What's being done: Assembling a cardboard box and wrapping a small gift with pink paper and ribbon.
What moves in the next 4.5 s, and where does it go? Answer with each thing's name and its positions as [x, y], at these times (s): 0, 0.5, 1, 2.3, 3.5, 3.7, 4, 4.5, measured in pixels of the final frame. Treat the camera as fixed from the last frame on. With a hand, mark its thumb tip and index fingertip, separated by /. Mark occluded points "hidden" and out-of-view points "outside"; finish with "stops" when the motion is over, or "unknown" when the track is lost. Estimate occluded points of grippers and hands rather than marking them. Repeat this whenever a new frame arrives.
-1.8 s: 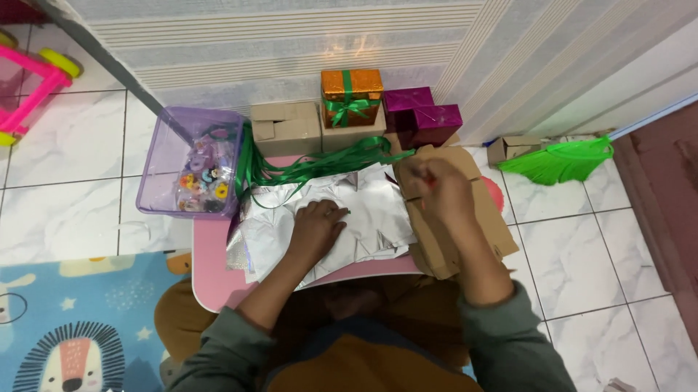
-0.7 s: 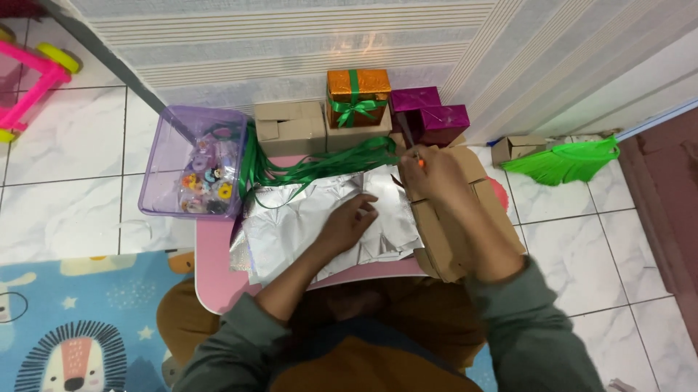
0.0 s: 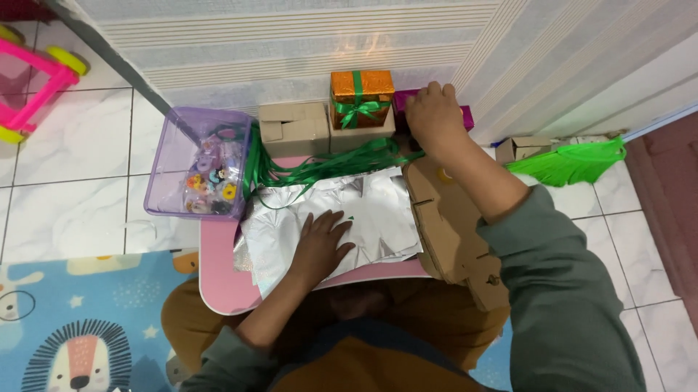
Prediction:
orange-handled scissors: [415, 131] [410, 113] [424, 118] stops
small roll of tape: [445, 173] [445, 173] [453, 173] [453, 119] stops
foldable brown cardboard box: [456, 220] [456, 220] [456, 220] [457, 220] [465, 219] [445, 225] [413, 265] [344, 238]
left hand: [351, 243]/[349, 224] [354, 251]/[357, 229] [356, 247]/[359, 227] [359, 249]/[361, 229] [365, 260]/[365, 225] [380, 273]/[388, 235] [376, 267]/[375, 231] [300, 256]/[298, 239]
right hand: [418, 109]/[418, 108] [417, 104]/[406, 84] [447, 180]/[453, 154] [473, 202]/[487, 184] [495, 212]/[501, 210] [464, 245]/[465, 236] [448, 285]/[457, 279] [342, 207]/[347, 199]

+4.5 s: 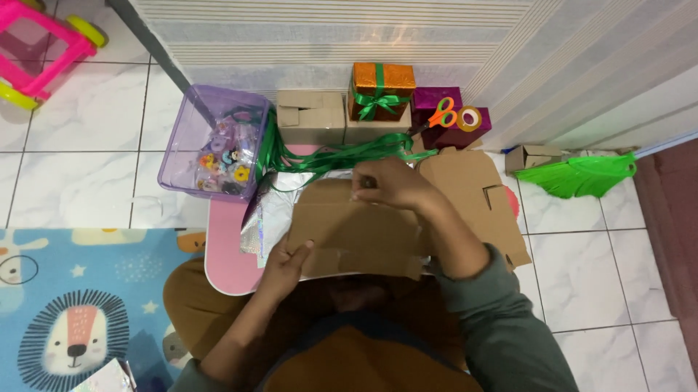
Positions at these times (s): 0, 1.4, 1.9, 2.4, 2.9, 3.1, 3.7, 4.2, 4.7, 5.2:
foldable brown cardboard box: [354, 231] [343, 221] [346, 217] [347, 221] [349, 220] [348, 218] [339, 224] stops
left hand: [309, 246]/[308, 229] [304, 240]/[299, 212] [327, 239]/[331, 233] [332, 238]/[341, 217] [338, 218]/[329, 188] [333, 210]/[322, 181] [352, 272]/[355, 233] [341, 251]/[341, 220] [336, 233]/[336, 226] [336, 262]/[340, 240]
right hand: [355, 200]/[360, 192] [381, 266]/[372, 249] [389, 240]/[389, 218] [396, 223]/[395, 200] [395, 208]/[406, 186] [401, 203]/[408, 181] [374, 272]/[371, 233] [375, 262]/[371, 254] [374, 247]/[367, 217] [344, 284]/[347, 238]

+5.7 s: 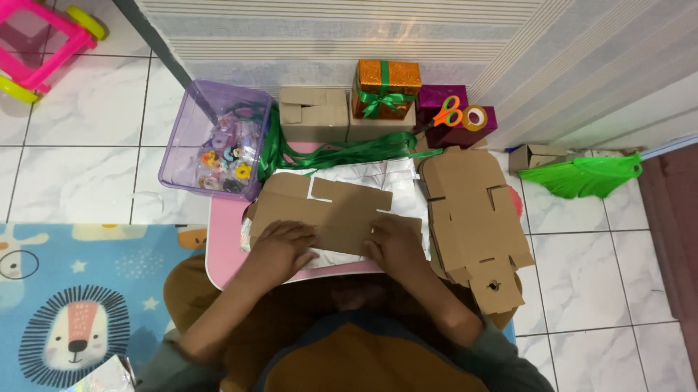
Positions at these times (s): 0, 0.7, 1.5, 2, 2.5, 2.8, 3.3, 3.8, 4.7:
left hand: [313, 256]/[317, 241] [321, 229]/[313, 183] [336, 247]/[334, 219] [329, 243]/[330, 226] [317, 211]/[318, 204] [327, 215]/[329, 202] [333, 226]/[338, 199] [332, 224]/[339, 195] [322, 207]/[340, 197]
right hand: [367, 243]/[370, 239] [359, 222]/[360, 181] [353, 252]/[353, 220] [367, 246]/[363, 228] [387, 225]/[384, 212] [380, 224]/[386, 209] [380, 231]/[379, 206] [354, 290]/[354, 258] [382, 248]/[400, 216]

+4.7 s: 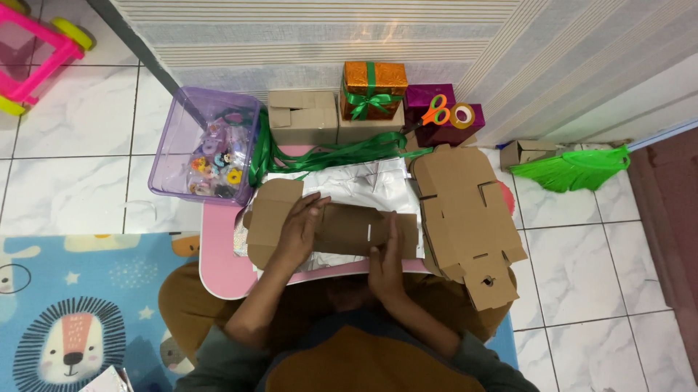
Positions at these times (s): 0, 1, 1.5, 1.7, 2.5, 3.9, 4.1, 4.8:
left hand: [312, 208]/[331, 198] [306, 205]/[329, 179] [293, 200]/[325, 176] [295, 206]/[328, 180] [327, 206]/[343, 187] [336, 209]/[344, 189] [366, 231]/[366, 199] [373, 254]/[371, 221]
right hand: [375, 247]/[391, 215] [382, 220]/[380, 201] [374, 218]/[373, 198] [368, 220]/[372, 198] [358, 223]/[375, 191] [373, 252]/[377, 211] [374, 253]/[376, 214] [383, 250]/[394, 215]

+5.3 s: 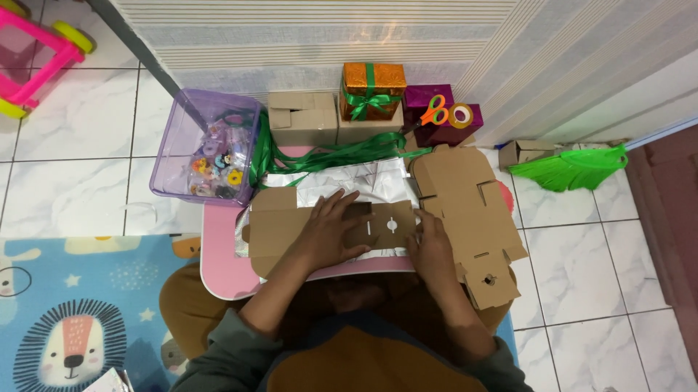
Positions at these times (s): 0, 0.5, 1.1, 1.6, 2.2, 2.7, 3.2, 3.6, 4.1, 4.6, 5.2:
foldable brown cardboard box: [338, 229] [336, 228] [334, 228] [333, 228] [332, 227] [332, 226] [333, 226] [332, 225] [350, 214] [345, 219] [339, 225]
left hand: [369, 249]/[368, 218] [370, 253]/[367, 218] [343, 224]/[335, 181] [334, 216]/[330, 181] [339, 214]/[332, 182] [352, 230]/[344, 179] [345, 223]/[342, 181] [343, 224]/[339, 182] [346, 294]/[345, 266] [327, 244]/[296, 206] [319, 234]/[326, 214]
right hand: [411, 238]/[416, 209] [408, 234]/[413, 206] [380, 236]/[384, 216] [365, 233]/[359, 227] [363, 227]/[373, 193] [366, 227]/[372, 194] [369, 219]/[371, 195] [373, 220]/[365, 188] [396, 224]/[393, 201] [361, 246]/[382, 213] [360, 259]/[374, 215]

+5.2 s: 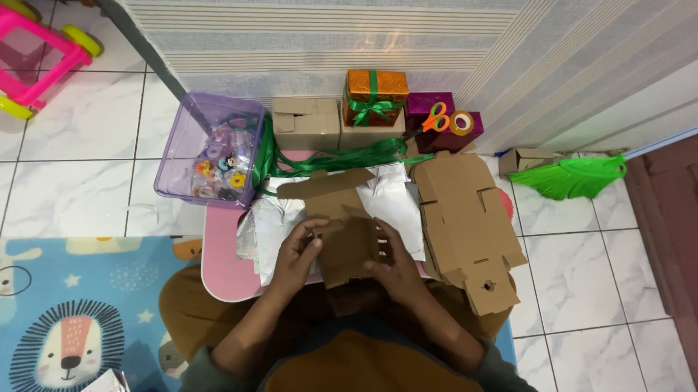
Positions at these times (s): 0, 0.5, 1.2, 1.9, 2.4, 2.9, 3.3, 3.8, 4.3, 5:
foldable brown cardboard box: [342, 229] [343, 223] [345, 210] [345, 211] [345, 214] [349, 214] [349, 221] stops
left hand: [322, 238]/[329, 218] [321, 229]/[332, 217] [327, 220]/[332, 207] [325, 210]/[320, 206] [326, 214]/[317, 196] [326, 218]/[320, 193] [328, 220]/[322, 196] [329, 222]/[321, 201] [328, 220]/[321, 200] [320, 222]/[319, 195]
right hand: [362, 263]/[376, 220] [367, 236]/[364, 216] [367, 211]/[362, 206] [361, 205]/[364, 205] [382, 208]/[377, 206] [374, 220]/[384, 190] [368, 227]/[376, 198] [364, 225]/[375, 199] stops

